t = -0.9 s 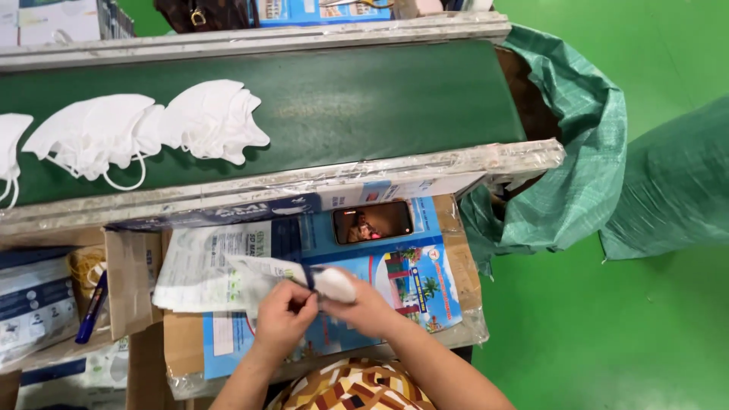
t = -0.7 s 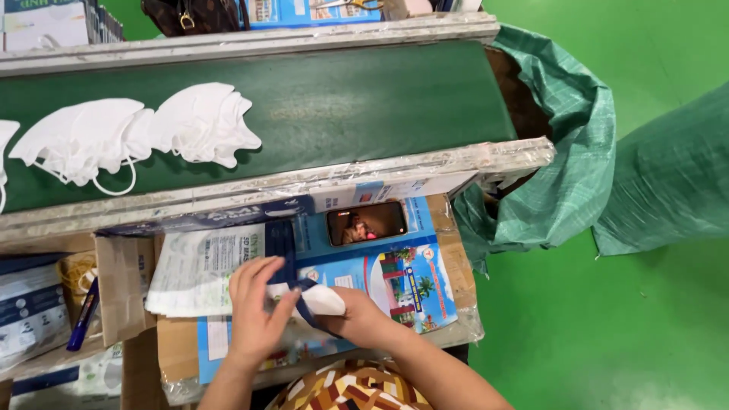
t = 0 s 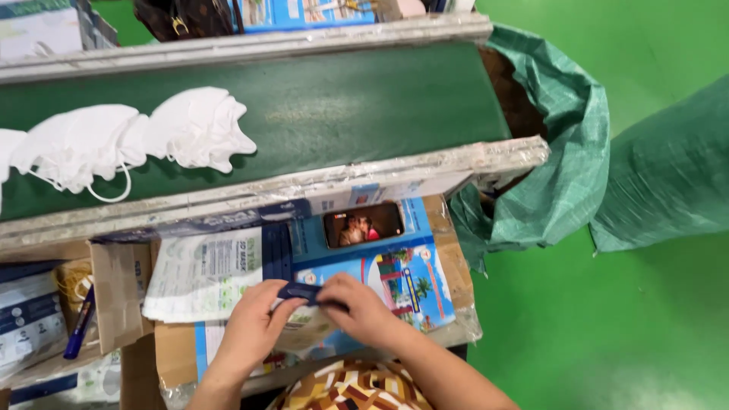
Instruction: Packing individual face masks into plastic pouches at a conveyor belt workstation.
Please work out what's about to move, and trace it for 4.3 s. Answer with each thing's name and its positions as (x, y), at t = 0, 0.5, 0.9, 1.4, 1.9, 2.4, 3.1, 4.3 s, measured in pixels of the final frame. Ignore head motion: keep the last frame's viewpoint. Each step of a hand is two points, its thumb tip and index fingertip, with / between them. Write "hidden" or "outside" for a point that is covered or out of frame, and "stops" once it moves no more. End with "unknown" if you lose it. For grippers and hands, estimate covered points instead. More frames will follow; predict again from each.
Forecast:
white and navy plastic pouch: (300, 319) (302, 334) (481, 80) (481, 80) (481, 80) (481, 80) hidden hidden
stack of white face masks: (199, 130) (199, 130) (202, 120) (324, 262) (330, 302) (334, 299) (326, 315) (305, 308)
white and navy plastic pouch: (216, 271) (216, 271) (216, 271) (216, 271) (216, 271) (216, 271) (216, 271) (262, 271)
left hand: (293, 303)/(291, 294) (287, 298)/(286, 282) (247, 154)/(202, 114) (292, 269)/(302, 258) (314, 317)/(321, 275) (322, 336)/(327, 277) (283, 299)/(293, 274) (299, 305)/(288, 302)
right hand: (321, 326)/(317, 308) (348, 297)/(344, 292) (363, 269)/(348, 263) (359, 271)/(362, 229) (329, 332)/(338, 272) (338, 320)/(344, 280) (344, 325)/(336, 314) (313, 304)/(319, 280)

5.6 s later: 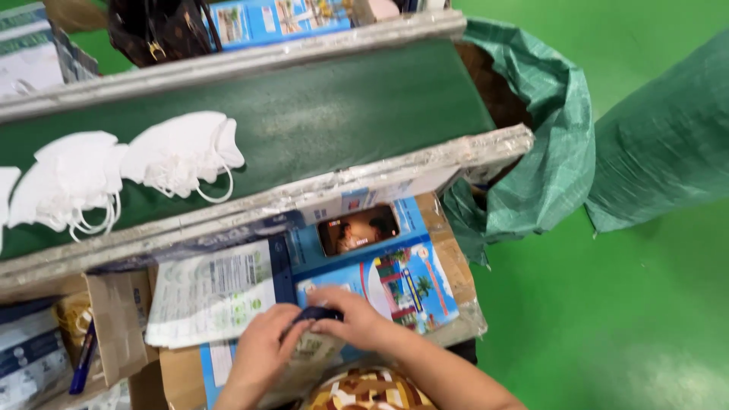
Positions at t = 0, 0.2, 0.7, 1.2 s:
white and navy plastic pouch: (312, 341) (314, 347) (306, 293) (462, 77)
left hand: (303, 325)/(302, 316) (305, 328)/(305, 317) (261, 288)/(254, 273) (233, 163)/(198, 136)
right hand: (317, 326)/(315, 311) (316, 327)/(318, 321) (345, 288)/(346, 288) (334, 307)/(335, 303)

